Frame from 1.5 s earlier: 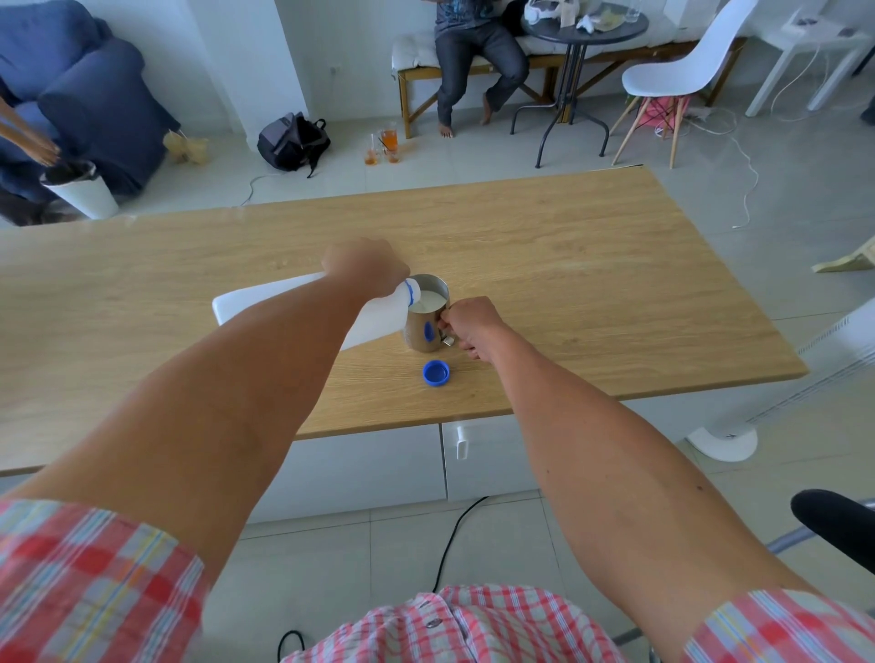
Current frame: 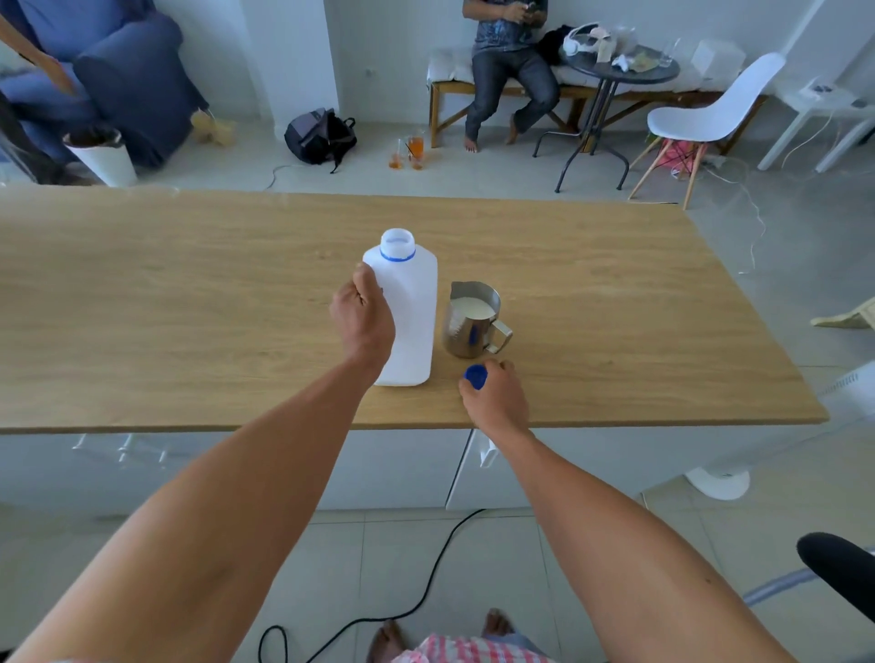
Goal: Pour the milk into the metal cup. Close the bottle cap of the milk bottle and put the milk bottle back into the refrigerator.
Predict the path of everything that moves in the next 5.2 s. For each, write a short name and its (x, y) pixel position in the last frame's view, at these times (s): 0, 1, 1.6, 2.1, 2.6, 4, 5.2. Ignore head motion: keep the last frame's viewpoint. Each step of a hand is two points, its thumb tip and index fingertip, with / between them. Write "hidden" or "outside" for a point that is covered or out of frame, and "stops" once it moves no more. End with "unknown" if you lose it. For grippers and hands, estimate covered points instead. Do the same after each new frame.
white plastic milk bottle: (403, 312) (399, 325) (402, 328) (403, 327) (402, 326) (362, 327) hidden
blue bottle cap: (476, 375) (393, 247) (388, 251) (393, 250) (387, 244) (321, 231) hidden
left hand: (360, 274)/(370, 312) (356, 284)/(369, 322) (358, 284)/(368, 321) (350, 283)/(372, 319) (343, 283)/(370, 318) (291, 282)/(319, 341) unknown
right hand: (465, 379)/(478, 373) (381, 262)/(406, 249) (373, 248)/(408, 235) (370, 255)/(421, 253) (370, 237)/(412, 258) (402, 322)/(373, 349) unknown

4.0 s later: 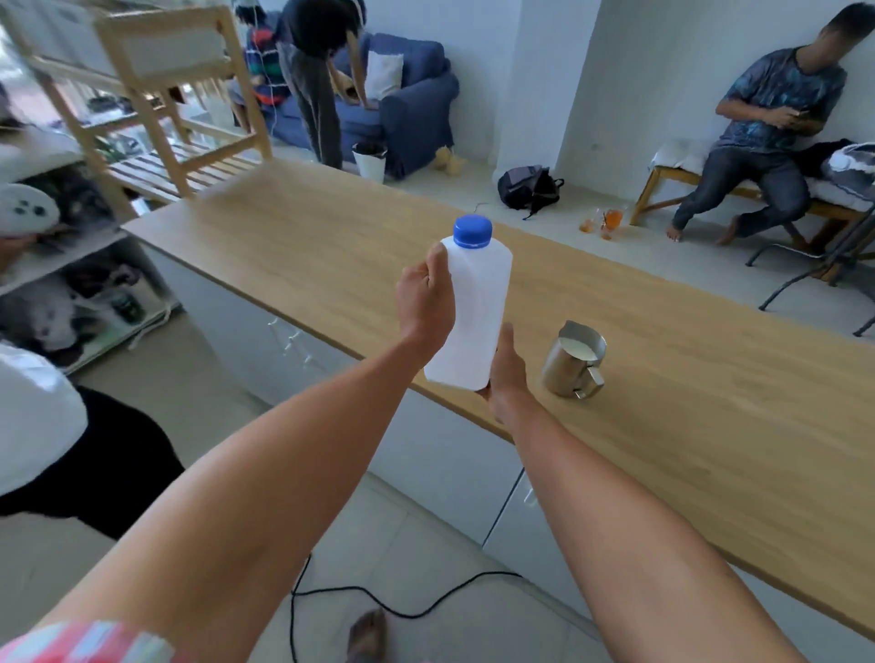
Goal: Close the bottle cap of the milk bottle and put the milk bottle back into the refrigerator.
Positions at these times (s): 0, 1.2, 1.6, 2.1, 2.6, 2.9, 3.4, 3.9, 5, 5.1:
white plastic milk bottle: (470, 309) outside hidden hidden hidden hidden hidden hidden outside outside
blue bottle cap: (472, 228) outside hidden hidden hidden hidden hidden hidden hidden outside
right hand: (504, 324)/(474, 339) outside unknown

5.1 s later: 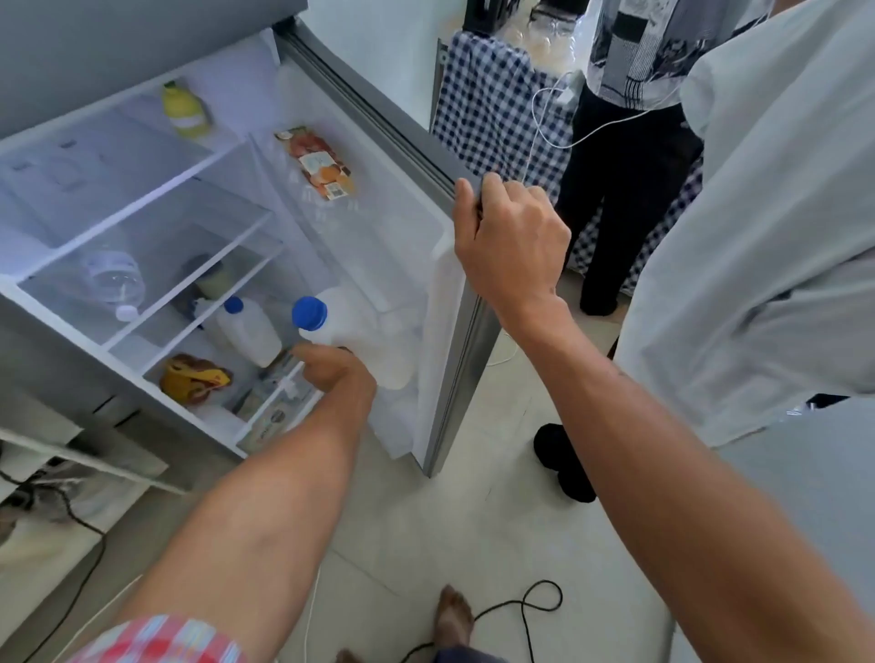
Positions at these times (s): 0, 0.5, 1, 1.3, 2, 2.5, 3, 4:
white plastic milk bottle: (360, 338) (395, 340) (381, 354) (381, 354) hidden hidden hidden hidden
blue bottle cap: (309, 313) (382, 290) (383, 297) (383, 297) hidden hidden hidden hidden
grey lower refrigerator door: (396, 260) (394, 250) (378, 282) (334, 335) (223, 354) (253, 297) (253, 277) (238, 283)
left hand: (303, 344)/(322, 337) (359, 321)/(387, 332) (325, 306)/(340, 316) (254, 269)/(290, 302) outside/(48, 293) outside outside outside
right hand: (475, 178)/(491, 218) (483, 176)/(498, 215) (461, 184)/(478, 226) (375, 210)/(402, 237) (169, 219)/(164, 192) (147, 243)/(102, 178) (117, 235)/(52, 156) (94, 192)/(78, 158)

